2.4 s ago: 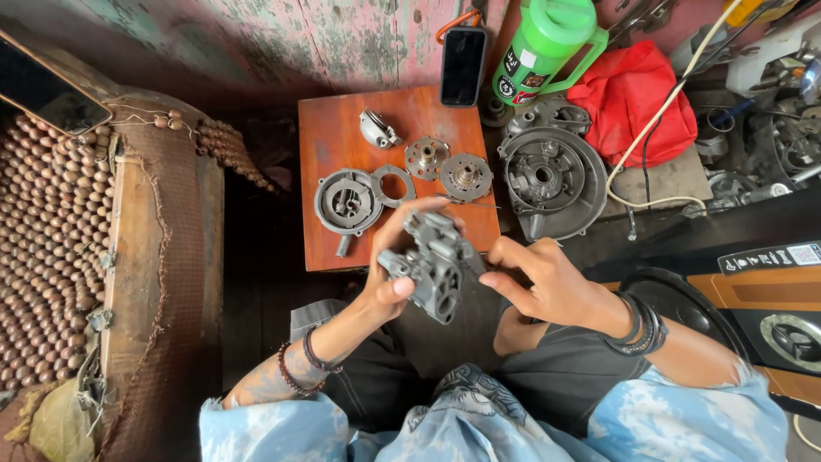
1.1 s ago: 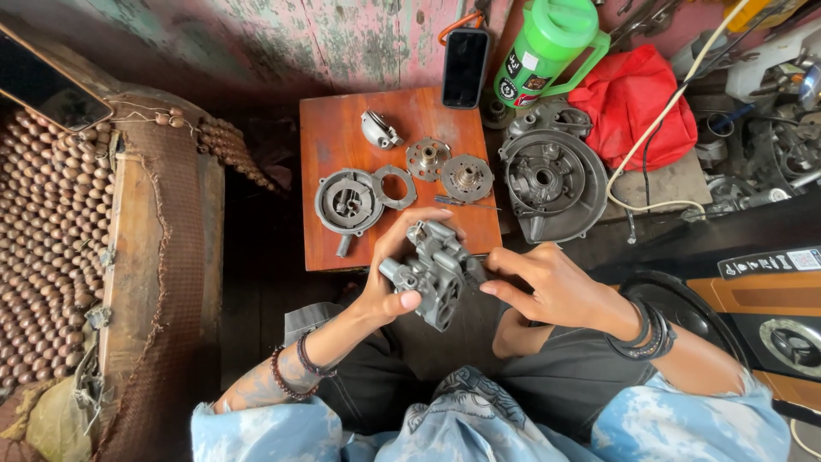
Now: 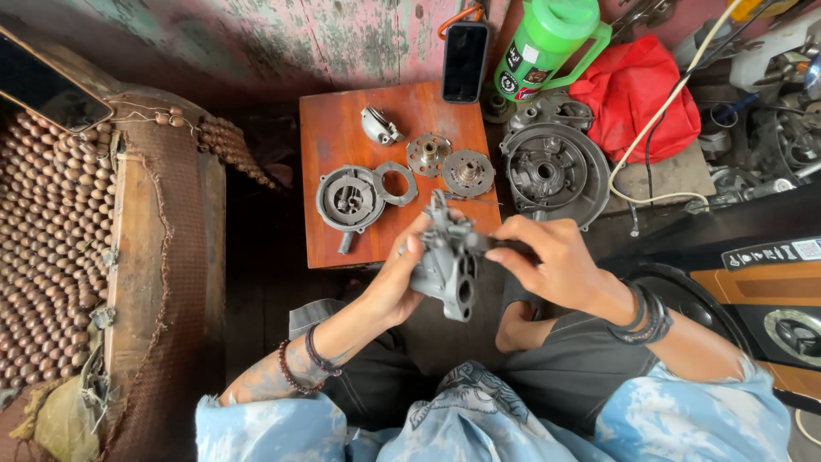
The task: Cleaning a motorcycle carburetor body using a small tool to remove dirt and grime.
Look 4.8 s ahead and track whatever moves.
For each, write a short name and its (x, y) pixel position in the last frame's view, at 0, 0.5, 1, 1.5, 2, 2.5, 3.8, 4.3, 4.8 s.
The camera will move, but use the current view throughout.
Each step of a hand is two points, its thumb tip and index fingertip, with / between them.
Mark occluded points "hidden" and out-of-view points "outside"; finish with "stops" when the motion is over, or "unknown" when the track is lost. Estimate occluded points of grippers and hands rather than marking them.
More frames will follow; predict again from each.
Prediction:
small dark cleaning brush: (490, 244) (474, 283) (459, 319) (472, 297) (474, 278) (475, 282) (459, 311) (458, 317) (456, 327)
left hand: (411, 232)/(458, 211) (417, 234)/(462, 209) (415, 244)/(471, 218) (412, 238)/(464, 219) (416, 248)/(467, 227) (418, 248)/(469, 229) (416, 252)/(463, 227) (421, 254)/(461, 226) (417, 249)/(459, 228)
right hand: (489, 257)/(495, 249) (477, 283)/(484, 276) (468, 309)/(474, 301) (473, 303)/(473, 290) (478, 295)/(480, 281) (477, 306)/(478, 290) (473, 310)/(474, 298) (472, 315)/(471, 303) (472, 323)/(471, 310)

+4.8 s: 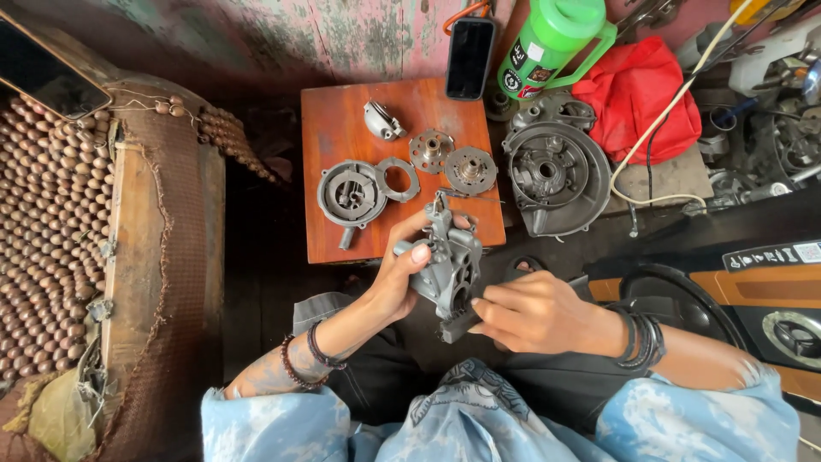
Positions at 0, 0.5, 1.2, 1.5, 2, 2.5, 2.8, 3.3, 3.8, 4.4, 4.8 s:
small dark cleaning brush: (462, 323) (465, 311) (482, 276) (476, 285) (481, 278) (473, 292) (482, 277) (480, 280) (479, 296) (467, 303) (469, 294)
left hand: (425, 244)/(467, 224) (420, 240)/(463, 218) (426, 253)/(465, 226) (425, 252)/(466, 224) (428, 255)/(467, 229) (430, 256)/(468, 230) (430, 255)/(468, 228) (430, 258)/(466, 231) (433, 267)/(467, 231) (417, 255)/(455, 221) (421, 256)/(455, 220)
right hand: (478, 320)/(476, 307) (482, 308)/(484, 297) (485, 293)/(488, 280) (488, 296)/(490, 286) (485, 296)/(490, 285) (486, 302)/(483, 289) (486, 296)/(488, 281) (488, 287)/(491, 279) (487, 294)/(492, 289) (474, 303)/(483, 299) (479, 294)/(487, 291)

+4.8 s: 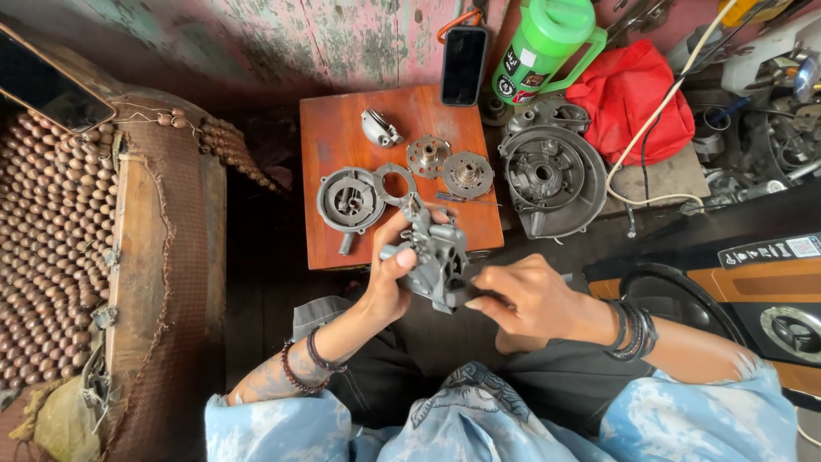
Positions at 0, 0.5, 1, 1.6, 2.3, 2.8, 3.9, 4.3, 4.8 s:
grey metal carburetor body: (431, 257) (433, 258) (439, 264) (422, 257) (447, 278) (433, 268) (443, 280) (431, 266) (483, 303)
small dark cleaning brush: (463, 294) (471, 283) (480, 272) (459, 280) (500, 230) (474, 249) (484, 259) (481, 270) (571, 225)
left hand: (414, 256)/(448, 221) (418, 256)/(450, 223) (433, 275)/(456, 235) (411, 273)/(434, 228) (454, 316)/(471, 253) (422, 301)/(446, 223) (421, 313)/(466, 220) (394, 264)/(450, 205) (479, 300)/(514, 235)
right hand: (473, 293)/(481, 290) (478, 283)/(487, 282) (480, 282)/(491, 284) (461, 289)/(477, 288) (500, 243)/(503, 256) (476, 255)/(487, 257) (485, 269)/(492, 269) (487, 277)/(505, 278) (561, 244)/(560, 241)

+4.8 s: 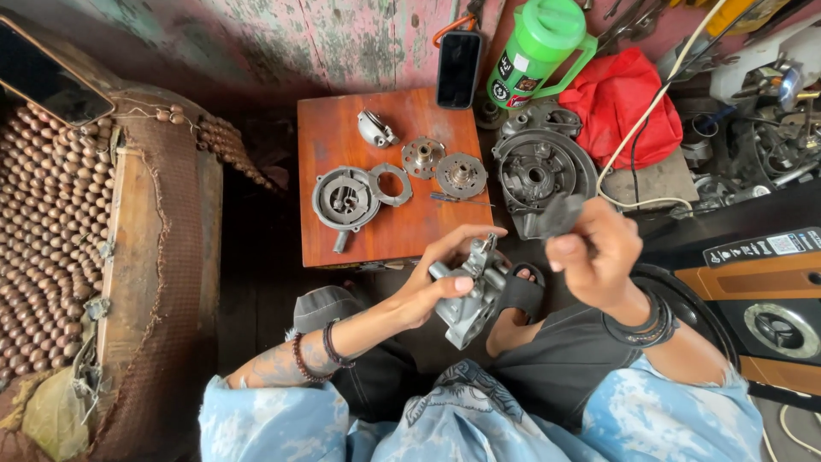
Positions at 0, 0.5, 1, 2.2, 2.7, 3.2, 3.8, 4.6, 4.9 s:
grey metal carburetor body: (473, 293) (442, 273) (453, 286) (438, 241) (462, 255) (439, 258) (425, 260) (434, 256) (438, 270)
small dark cleaning brush: (559, 218) (485, 262) (491, 262) (470, 272) (477, 281) (576, 300) (545, 290) (464, 278) (476, 267)
left hand: (469, 289)/(504, 228) (414, 266)/(458, 202) (441, 286)/(474, 224) (405, 238)/(442, 198) (435, 267)/(468, 217) (412, 267)/(447, 223) (402, 273)/(436, 221) (417, 270)/(442, 222) (419, 291)/(449, 231)
right hand: (549, 236)/(549, 234) (495, 262)/(504, 262) (497, 272)/(496, 259) (491, 279)/(499, 277) (492, 288)/(491, 273) (542, 288)/(536, 282) (520, 295)/(509, 287) (474, 283)/(471, 275) (480, 284)/(482, 273)

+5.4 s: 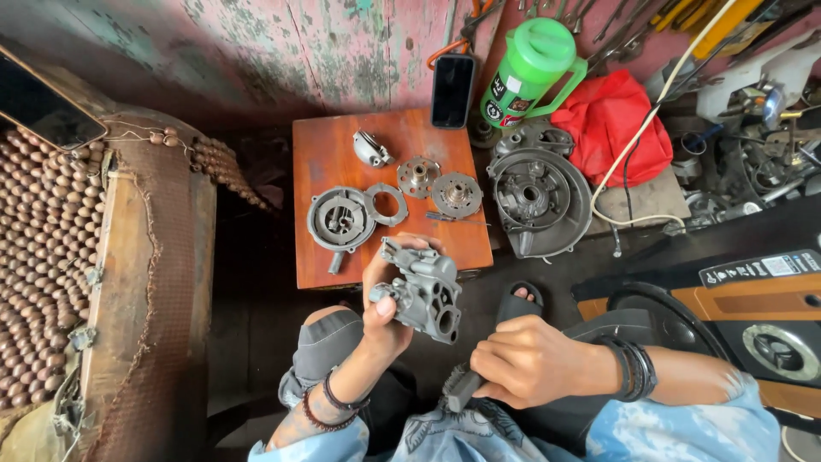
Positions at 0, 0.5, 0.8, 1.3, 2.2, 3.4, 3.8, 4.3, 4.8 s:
grey metal carburetor body: (425, 291) (433, 302) (433, 293) (435, 297) (426, 295) (439, 295) (433, 286) (434, 290) (442, 290)
small dark cleaning brush: (464, 388) (537, 239) (465, 314) (477, 316) (459, 314) (467, 300) (461, 298) (465, 305) (483, 292)
left hand: (392, 300)/(425, 252) (400, 326)/(438, 259) (400, 318)/(436, 255) (408, 317)/(440, 258) (395, 320)/(429, 256) (415, 313)/(444, 254) (403, 294)/(435, 245) (412, 310)/(439, 251) (415, 301)/(450, 245)
right hand: (473, 393)/(494, 367) (545, 253)/(550, 249) (483, 313)/(492, 302) (485, 330)/(493, 320) (477, 319)/(473, 307) (484, 307)/(473, 291) (478, 307)/(473, 294) (483, 311)/(470, 293) (492, 300)/(493, 292)

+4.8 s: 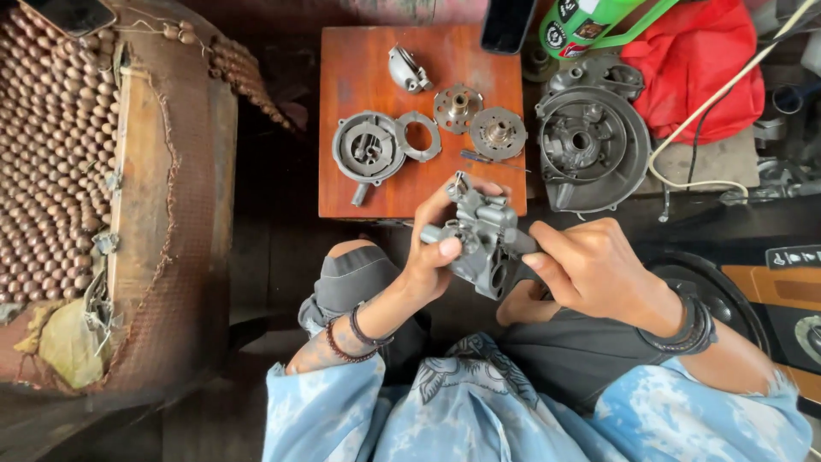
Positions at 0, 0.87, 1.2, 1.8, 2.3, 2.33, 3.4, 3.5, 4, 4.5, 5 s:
grey metal carburetor body: (480, 237) (453, 219) (438, 233) (434, 229) (469, 236) (471, 235) (447, 241) (452, 243) (461, 254) (471, 259) (481, 273)
small dark cleaning brush: (522, 244) (519, 193) (503, 111) (498, 87) (515, 214) (512, 227) (490, 281) (491, 267) (504, 262) (515, 258) (518, 283)
left hand: (450, 247)/(494, 187) (413, 181)/(468, 168) (399, 199)/(453, 192) (389, 197)/(444, 190) (440, 203)/(479, 188) (441, 202)/(482, 188) (430, 246)/(460, 195) (435, 253)/(463, 198) (474, 287)/(476, 209) (498, 300)/(480, 201) (517, 316)/(485, 217)
right hand: (532, 254)/(532, 244) (507, 213)/(527, 187) (494, 122)/(522, 83) (489, 83)/(517, 58) (541, 212)/(530, 195) (537, 224)/(527, 206) (501, 289)/(501, 284) (504, 278)/(500, 273) (518, 267)/(512, 257) (536, 270)/(533, 255) (535, 282)/(530, 269)

